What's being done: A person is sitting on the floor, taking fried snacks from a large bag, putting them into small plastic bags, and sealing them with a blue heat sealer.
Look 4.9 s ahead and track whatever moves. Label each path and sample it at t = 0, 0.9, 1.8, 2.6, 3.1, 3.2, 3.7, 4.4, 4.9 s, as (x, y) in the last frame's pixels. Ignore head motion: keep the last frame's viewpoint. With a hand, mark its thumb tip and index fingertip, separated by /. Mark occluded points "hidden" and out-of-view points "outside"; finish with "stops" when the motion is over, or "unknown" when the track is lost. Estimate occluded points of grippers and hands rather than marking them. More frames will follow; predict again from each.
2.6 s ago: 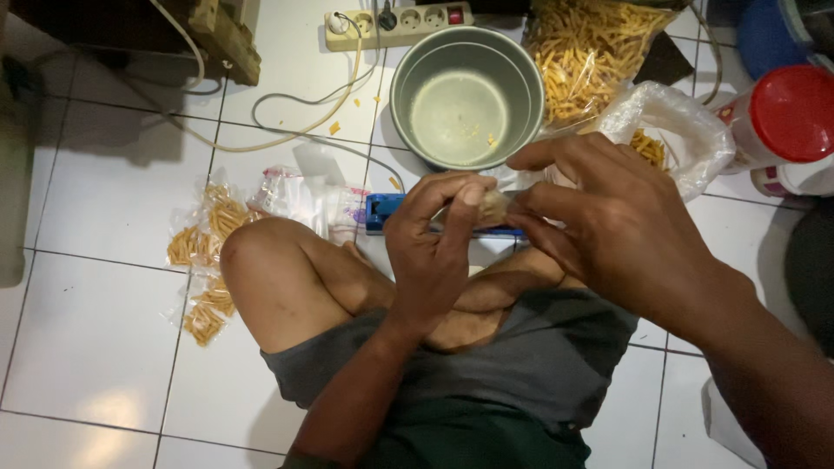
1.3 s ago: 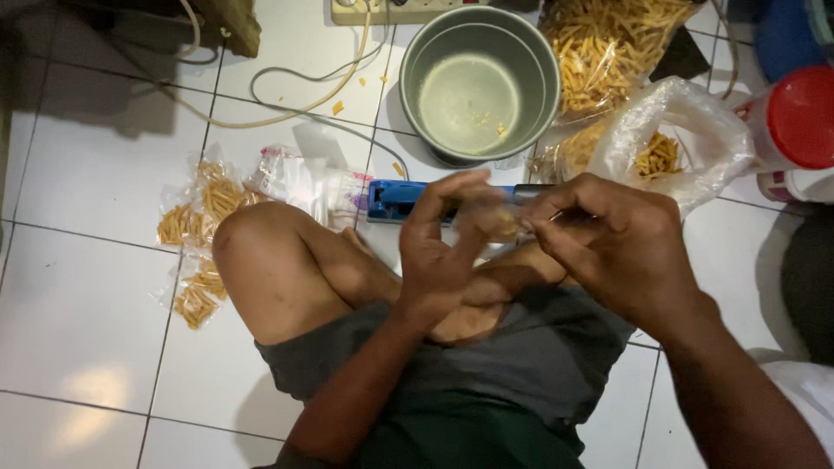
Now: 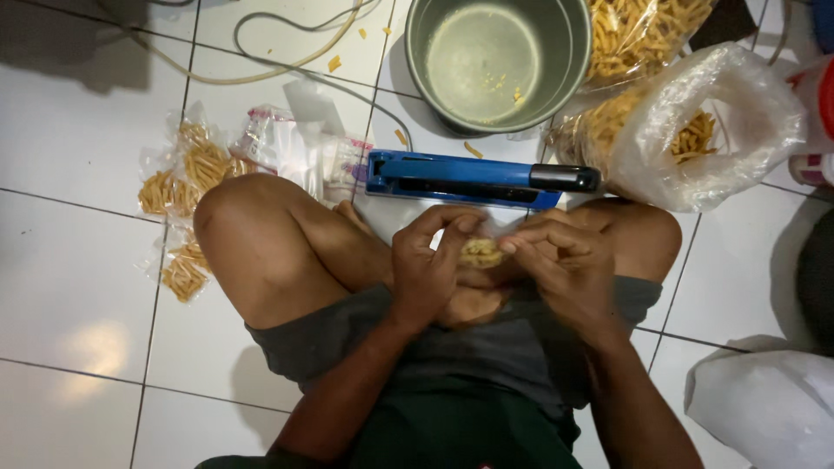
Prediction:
small clear bag filled with snacks: (480, 250) (465, 239) (466, 207) stops
left hand: (470, 215)/(481, 214) (457, 206)/(463, 208) (474, 197)/(471, 199) (467, 199)/(462, 201) (464, 200)/(460, 205) (466, 199)/(461, 204) (466, 201)/(460, 206) (468, 203)/(461, 207) (462, 192)/(463, 199)
right hand: (500, 243)/(505, 238) (482, 216)/(479, 217) (538, 186)/(536, 179) (510, 151)/(524, 164) (509, 148)/(522, 165) (509, 150)/(521, 166) (507, 152)/(523, 171) (522, 140)/(538, 149) (517, 148)/(526, 153)

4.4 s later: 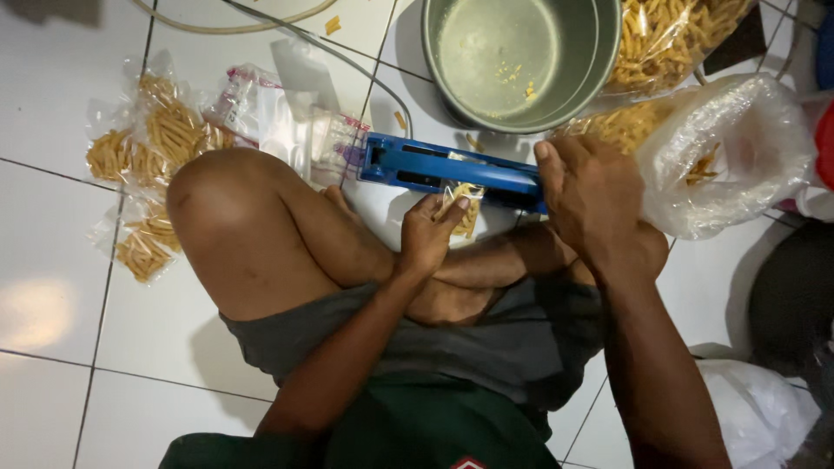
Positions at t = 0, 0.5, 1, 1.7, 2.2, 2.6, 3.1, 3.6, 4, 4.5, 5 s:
small clear bag filled with snacks: (463, 210) (463, 210) (466, 216) (461, 216) (461, 217) (467, 210) (466, 212) (462, 222) (463, 253) (319, 236) (151, 181)
left hand: (469, 202)/(460, 204) (466, 192)/(464, 198) (473, 210)/(467, 210) (468, 205)/(462, 208) (470, 207)/(463, 211) (469, 207)/(461, 210) (464, 198)/(474, 201) (471, 227)/(462, 214) (478, 264)/(466, 231) (262, 249)/(264, 239) (75, 155)/(88, 154)
right hand: (540, 147)/(552, 156) (539, 160)/(545, 164) (529, 157)/(542, 170) (526, 151)/(533, 168) (524, 151)/(532, 172) (565, 150)/(562, 159) (555, 162)/(545, 157) (599, 171)/(591, 163) (497, 240)/(494, 242) (548, 227)/(553, 240) (707, 212)/(677, 211)

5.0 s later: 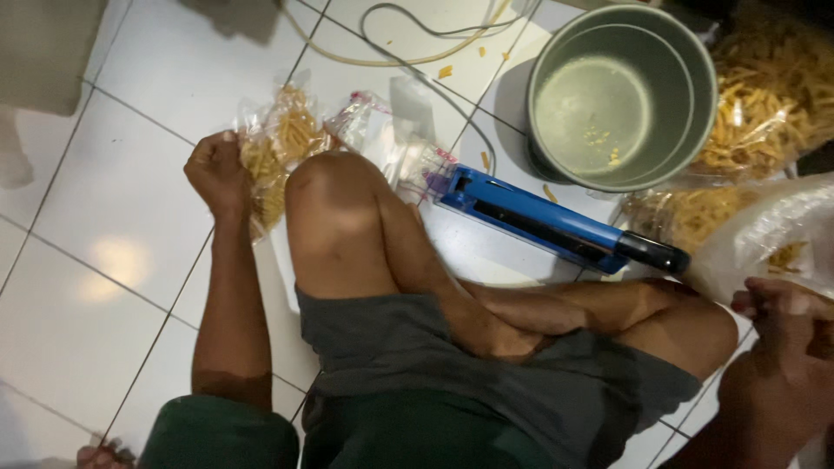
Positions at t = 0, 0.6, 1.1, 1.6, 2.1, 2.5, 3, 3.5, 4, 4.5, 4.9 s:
handful of fried snack sticks: hidden hidden hidden hidden hidden (780, 262) outside (597, 144) (575, 148) stops
left hand: (228, 134)/(236, 135) (461, 131)/(464, 124) (480, 158)/(483, 148) (480, 161)/(481, 152) (476, 163)/(479, 152) (517, 173)/(550, 140) (522, 167)/(547, 150) (530, 174)/(545, 153) (533, 172)/(547, 151) (528, 173)/(543, 152) (522, 174)/(543, 152)
right hand: (791, 294)/(758, 288) (766, 251)/(767, 239) (740, 249)/(762, 239) (743, 248)/(762, 240) (751, 243)/(753, 240) (774, 249)/(785, 235) outside (599, 141)/(602, 126) (767, 265)/(769, 270) (781, 251)/(771, 256) (791, 250)/(794, 237)

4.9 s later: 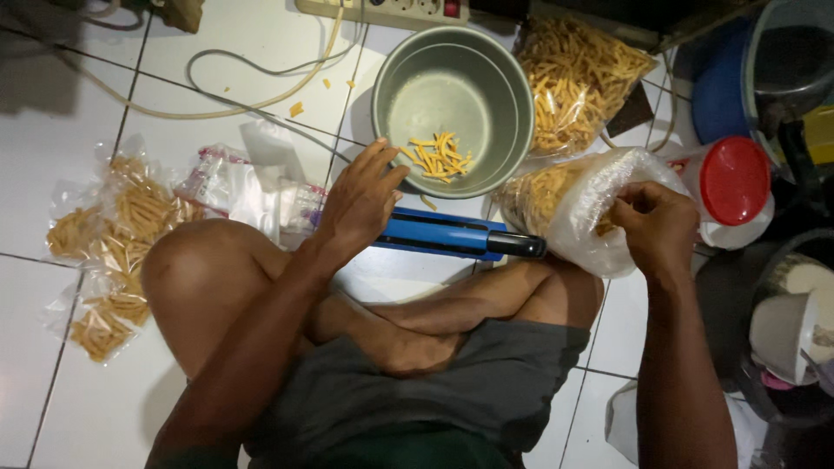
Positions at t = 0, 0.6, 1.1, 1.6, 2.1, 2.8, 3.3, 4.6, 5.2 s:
small bunch of fried snack sticks: (609, 220) (602, 188) (441, 150) (441, 150) hidden hidden hidden hidden hidden
left hand: (394, 195)/(405, 171) (395, 193)/(406, 171) (400, 193)/(407, 170) (399, 190)/(408, 167) (393, 192)/(400, 169) (264, 154)/(272, 147) (266, 176)/(275, 180) (260, 190)/(234, 212) (243, 202)/(203, 205)
right hand: (616, 206)/(615, 195) (631, 185)/(640, 180) (493, 148)/(502, 132) (601, 187)/(604, 173) (466, 121)/(472, 116) (663, 232)/(665, 221) (646, 259)/(649, 246) (634, 281)/(633, 269) (631, 286)/(631, 275)

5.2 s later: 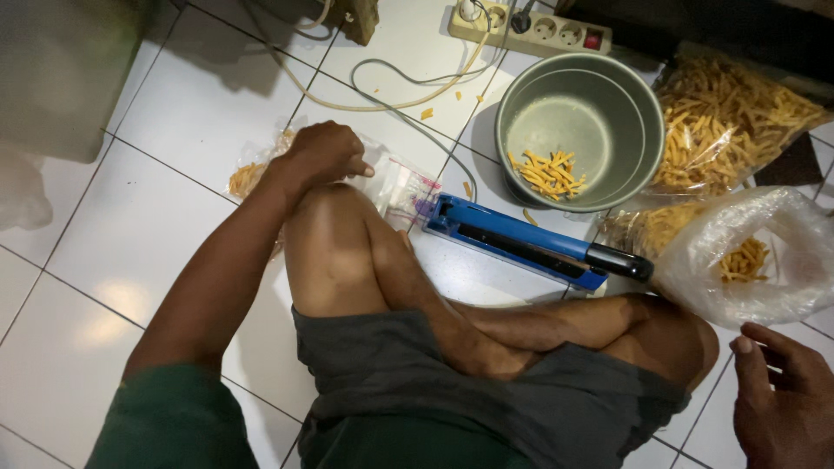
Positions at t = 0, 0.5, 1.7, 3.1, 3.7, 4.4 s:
small clear plastic bag: hidden (341, 159) (364, 96) (502, 196) (497, 233) (505, 245)
left hand: (368, 176)/(340, 171) (319, 156)/(314, 160) (359, 64)/(356, 61) (515, 216)/(495, 178) (494, 226)/(491, 219) (510, 217)/(509, 214)
right hand: (748, 338)/(750, 326) (741, 333)/(743, 321) (385, 178)/(393, 176) (530, 173)/(523, 200) (510, 227)/(523, 252) (520, 241)/(526, 241)

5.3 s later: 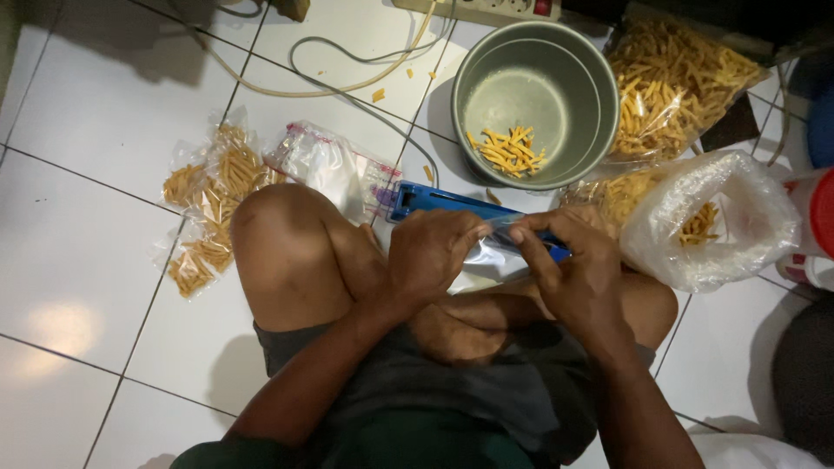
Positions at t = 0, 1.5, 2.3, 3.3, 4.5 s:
small clear plastic bag: (490, 255) (487, 165) (476, 144) (489, 148) (497, 134)
pinch of fried snack sticks: hidden hidden (521, 145) (531, 120) hidden
left hand: (483, 225)/(479, 238) (497, 163)/(506, 136) (491, 140)/(483, 135) (496, 137)/(489, 132) (489, 122)/(500, 111)
right hand: (516, 229)/(513, 227) (493, 173)/(478, 164) (529, 133)/(527, 125) (538, 122)/(548, 116) (559, 107)/(553, 103)

